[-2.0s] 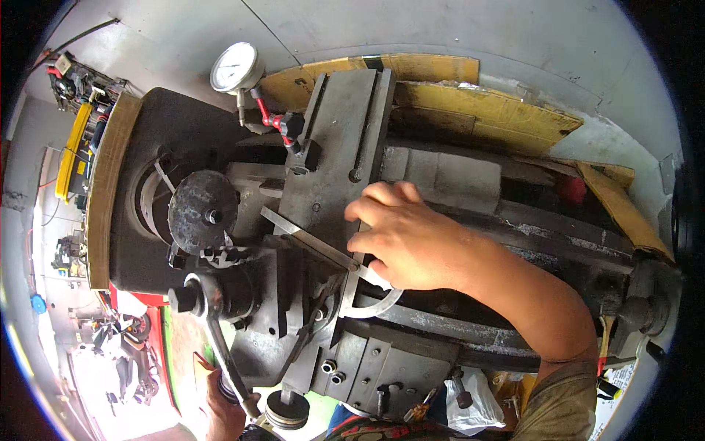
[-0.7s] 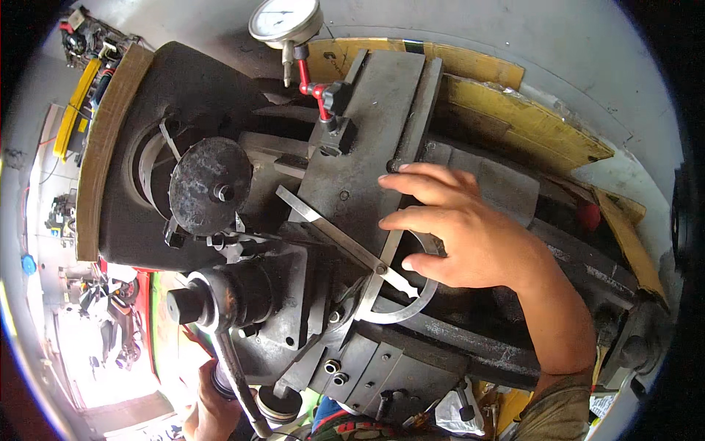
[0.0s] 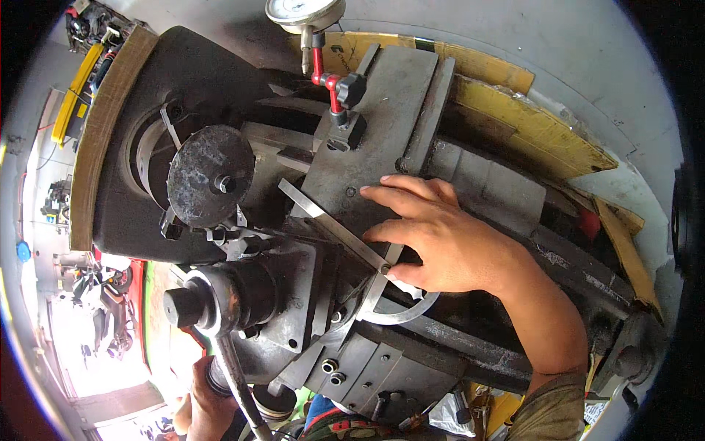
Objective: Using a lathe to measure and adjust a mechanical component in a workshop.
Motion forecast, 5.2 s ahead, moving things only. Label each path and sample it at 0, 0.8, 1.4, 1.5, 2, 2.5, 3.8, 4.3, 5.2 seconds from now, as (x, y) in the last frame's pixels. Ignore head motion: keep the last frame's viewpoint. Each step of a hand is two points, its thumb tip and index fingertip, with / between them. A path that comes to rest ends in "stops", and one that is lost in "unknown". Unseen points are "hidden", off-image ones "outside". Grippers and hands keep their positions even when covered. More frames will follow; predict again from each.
steel protractor with pivoting arm: (384, 268) (383, 268) (386, 269) (386, 269) (386, 269) (386, 269) (386, 269) (386, 269) (370, 260)
lathe compound slide with tool post: (270, 331) (263, 332) (255, 333) (255, 333) (260, 336) (276, 341) (264, 338) (256, 336) (246, 326)
right hand: (398, 272)/(379, 238) (398, 272)/(375, 228) (414, 253)/(393, 212) (421, 247)/(401, 208) (451, 211)/(443, 189) (461, 242)/(459, 213) (476, 283)/(478, 253) (475, 288)/(476, 263) (389, 291)/(385, 268)

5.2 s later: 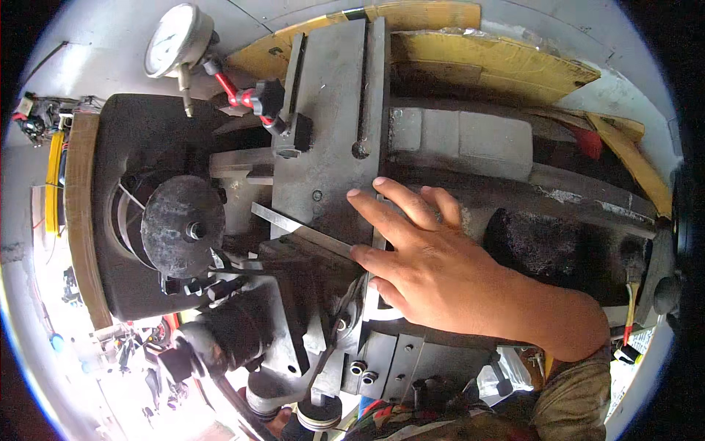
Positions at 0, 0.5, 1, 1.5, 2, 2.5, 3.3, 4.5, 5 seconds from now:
steel protractor with pivoting arm: (357, 259) (383, 268) stops
silver combination wrench: hidden hidden hidden outside outside outside (436, 384) (404, 354) (407, 352)
lathe compound slide with tool post: (275, 347) (291, 314) (282, 327) (281, 333) (281, 341) (285, 323) (288, 330) (290, 324) (289, 324)
left hand: (290, 408)/(251, 389) (294, 396)/(250, 371) (273, 384)/(232, 355) (261, 381)/(253, 331) (259, 378)/(262, 345) (268, 369)/(263, 344) (281, 382)/(265, 352) (286, 391)/(264, 364) (279, 381)/(263, 354)
right hand: (387, 285)/(375, 264) (537, 373)/(556, 386) outside outside outside outside (461, 403)/(464, 390) (481, 364)/(466, 357) (489, 353)/(468, 349)

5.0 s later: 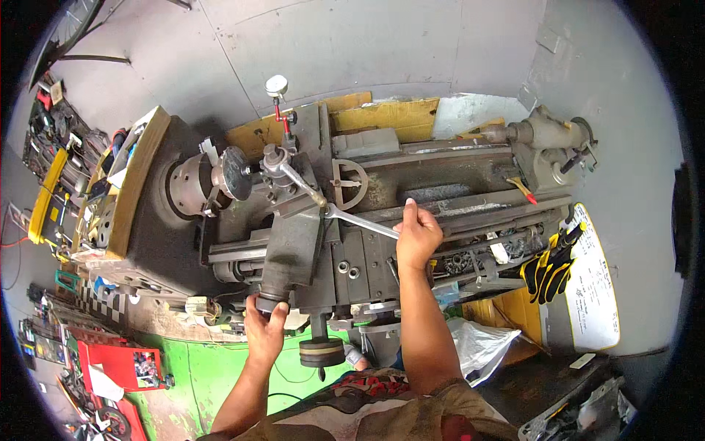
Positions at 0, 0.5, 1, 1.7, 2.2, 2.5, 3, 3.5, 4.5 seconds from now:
silver combination wrench: (369, 225) (373, 210) (361, 198) (389, 153) (378, 142) (377, 143) (383, 139) stops
lathe compound slide with tool post: (292, 239) (292, 235) (291, 240) (289, 245) (285, 257) (285, 268) (273, 288) (274, 303) (267, 315)
left hand: (283, 304)/(265, 296) (285, 301)/(269, 292) (284, 305)/(268, 297) (292, 309)/(256, 295) (293, 321)/(254, 307) (295, 325)/(248, 319) (290, 336)/(239, 332) (264, 350)/(238, 349) (231, 361)/(235, 373)
right hand: (411, 200)/(403, 214) (411, 173)/(407, 191) (380, 192)/(393, 194) (411, 159)/(415, 158) (400, 143)/(400, 135) (404, 145)/(400, 135) (354, 181)/(341, 177) (347, 187)/(336, 187) (344, 186)/(339, 188)

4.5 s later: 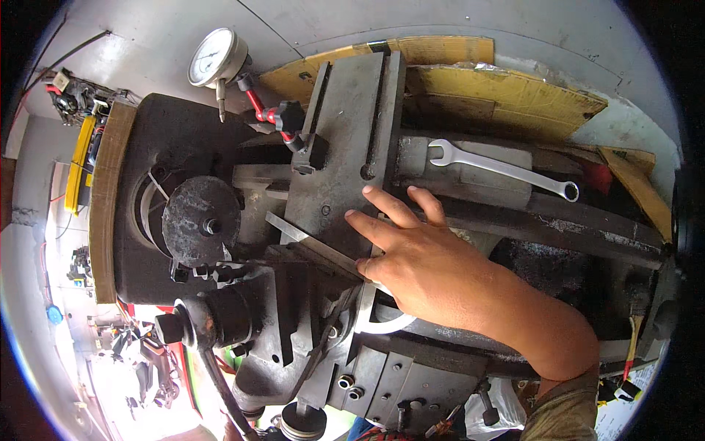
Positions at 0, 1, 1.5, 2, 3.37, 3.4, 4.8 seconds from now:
left hand: (213, 410)/(226, 398) (227, 409)/(229, 395) (235, 409)/(229, 391) (247, 410)/(231, 389) (265, 413)/(231, 390) stops

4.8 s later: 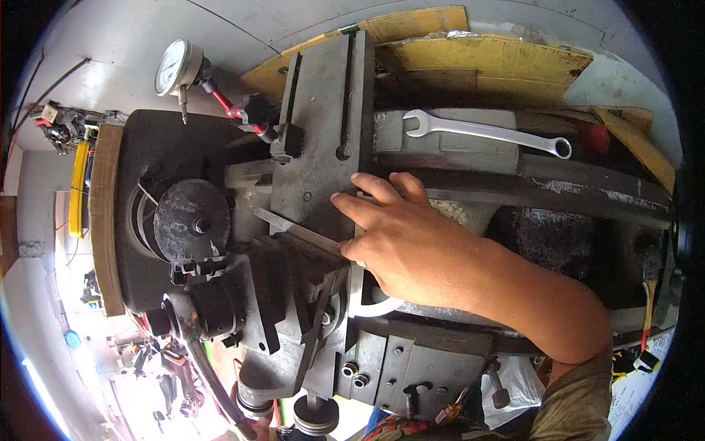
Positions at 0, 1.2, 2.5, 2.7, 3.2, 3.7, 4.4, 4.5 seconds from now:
steel protractor with pivoting arm: (348, 252) (354, 259) (361, 260) stops
lathe compound slide with tool post: (270, 340) (287, 336) (310, 358) (306, 362) (301, 354) (297, 345) (301, 336) (302, 332)
left hand: (277, 409)/(239, 391) (286, 436)/(222, 390) (281, 421)/(246, 395) (280, 420)/(245, 395) (281, 418)/(245, 391) (281, 414)/(246, 385) (280, 408)/(244, 381) (279, 406)/(246, 381)
right hand: (373, 259)/(368, 249) (382, 260)/(354, 241) (537, 154)/(540, 124) (537, 154)/(542, 127) (528, 157)/(539, 135) (525, 160)/(535, 138) (531, 161)/(541, 127) (529, 161)/(539, 133)

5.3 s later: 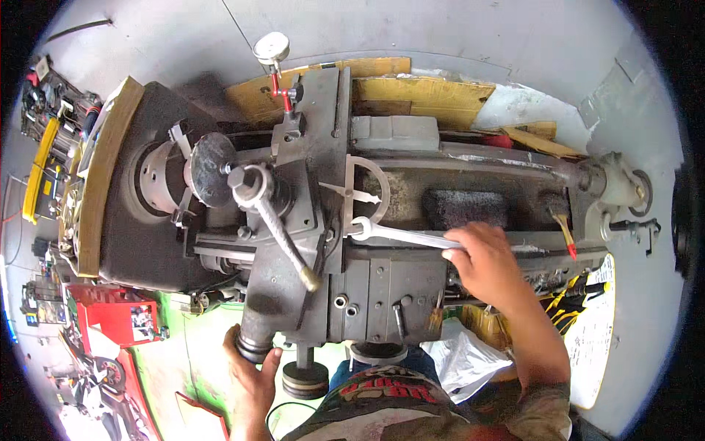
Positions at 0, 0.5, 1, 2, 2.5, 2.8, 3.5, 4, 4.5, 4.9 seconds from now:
silver combination wrench: (410, 236) (388, 234) (382, 208) (377, 231) (374, 234) (373, 237) (399, 273) outside outside hidden
lathe compound slide with tool post: (284, 270) (286, 257) (289, 251) (297, 240) (305, 227) (307, 219) (292, 217) (274, 219) (284, 212) (298, 224)
left hand: (277, 351)/(234, 329) (280, 345)/(237, 324) (279, 341)/(235, 322) (284, 339)/(238, 319) (288, 339)/(247, 327) (291, 334)/(249, 323) (265, 337)/(253, 310) (247, 317)/(265, 319) (250, 309)/(261, 309) (246, 336)/(255, 317)
right hand: (449, 253)/(452, 238) (424, 247)/(425, 235) (417, 205)/(413, 196) (396, 246)/(415, 240) (393, 254)/(413, 247) (389, 258)/(410, 248) (409, 304)/(431, 297) outside outside (494, 332)/(502, 321)

